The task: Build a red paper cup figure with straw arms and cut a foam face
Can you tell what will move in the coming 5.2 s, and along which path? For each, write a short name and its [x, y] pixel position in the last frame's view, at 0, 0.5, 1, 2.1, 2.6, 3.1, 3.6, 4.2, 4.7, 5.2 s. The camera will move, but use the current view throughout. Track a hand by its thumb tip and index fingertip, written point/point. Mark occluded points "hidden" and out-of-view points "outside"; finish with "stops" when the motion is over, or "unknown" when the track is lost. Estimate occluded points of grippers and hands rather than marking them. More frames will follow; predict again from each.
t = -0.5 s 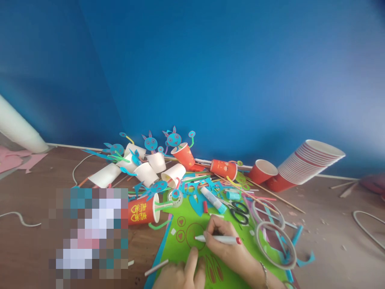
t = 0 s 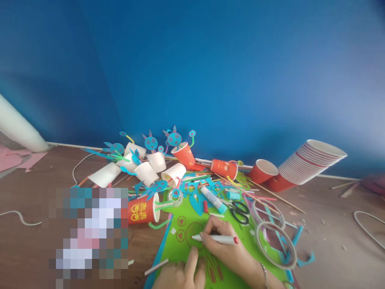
white marker with red end: [216, 239] [214, 237] [224, 233] [223, 232] [226, 233] [225, 234] [224, 235] [221, 233] [217, 236] [217, 237]
right hand: [201, 234]/[209, 239] [201, 232]/[207, 238] [209, 225]/[218, 233] [210, 225]/[217, 231] [213, 226]/[220, 232] unknown

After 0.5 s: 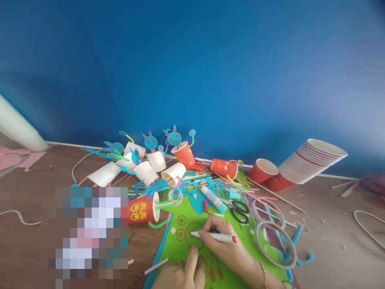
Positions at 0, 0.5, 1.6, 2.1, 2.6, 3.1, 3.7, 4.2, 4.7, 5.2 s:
white marker with red end: [214, 237] [224, 233] [223, 231] [226, 233] [225, 233] [224, 234] [221, 233] [217, 235] stops
right hand: [201, 232]/[207, 238] [209, 224]/[218, 232] [210, 224]/[217, 231] [213, 225]/[220, 231] unknown

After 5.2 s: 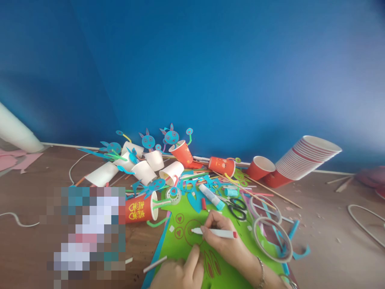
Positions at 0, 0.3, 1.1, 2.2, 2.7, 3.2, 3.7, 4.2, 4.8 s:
white marker with red end: [215, 233] [215, 233] [213, 234] [215, 234] [215, 234] [215, 233] [214, 234] [214, 234] [224, 226]
right hand: [201, 229]/[209, 233] [201, 229]/[209, 233] [200, 230]/[208, 234] [202, 229]/[209, 232] [202, 230]/[209, 234] [202, 228]/[209, 233] [201, 229]/[209, 234] [201, 228]/[208, 233] [207, 218]/[212, 226]

